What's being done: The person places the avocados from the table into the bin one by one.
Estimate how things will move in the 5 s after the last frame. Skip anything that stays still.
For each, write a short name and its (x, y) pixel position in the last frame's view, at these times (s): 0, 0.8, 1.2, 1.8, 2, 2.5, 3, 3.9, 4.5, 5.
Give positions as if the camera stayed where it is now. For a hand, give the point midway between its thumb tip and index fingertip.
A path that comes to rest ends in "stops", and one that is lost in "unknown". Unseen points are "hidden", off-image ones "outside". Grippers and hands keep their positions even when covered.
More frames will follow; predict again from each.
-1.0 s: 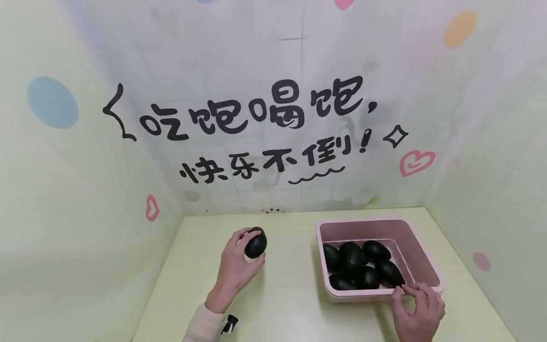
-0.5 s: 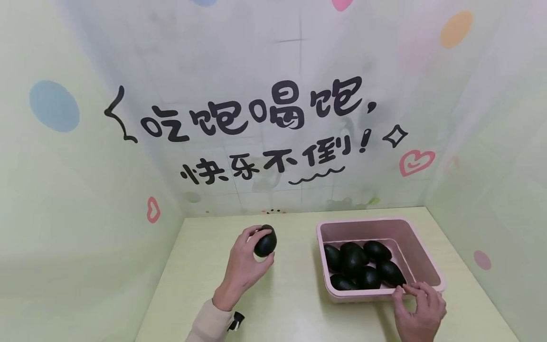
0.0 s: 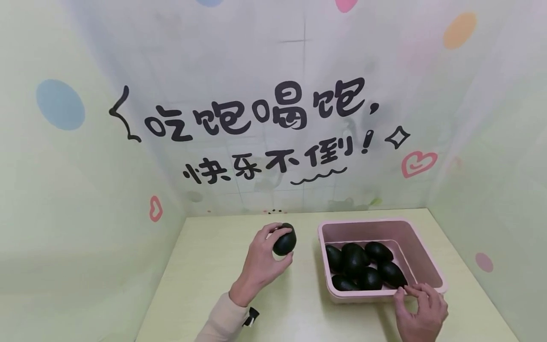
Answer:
dark green avocado: (284, 240) (311, 247) (322, 248) (340, 254) (344, 252) (355, 254) (359, 251) (360, 279) stops
left hand: (284, 242) (311, 248) (322, 249) (338, 254) (343, 254) (352, 255) (357, 252) (358, 244) (350, 242) (339, 244)

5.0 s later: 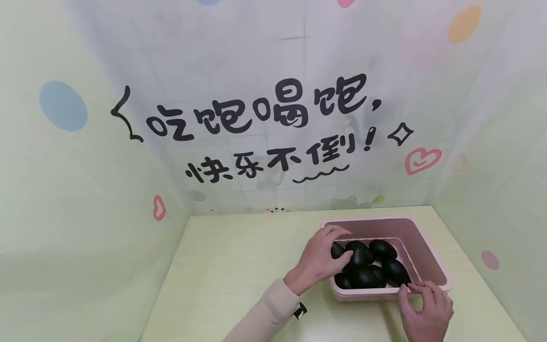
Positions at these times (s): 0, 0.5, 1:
left hand: (342, 242) (318, 247) (282, 263)

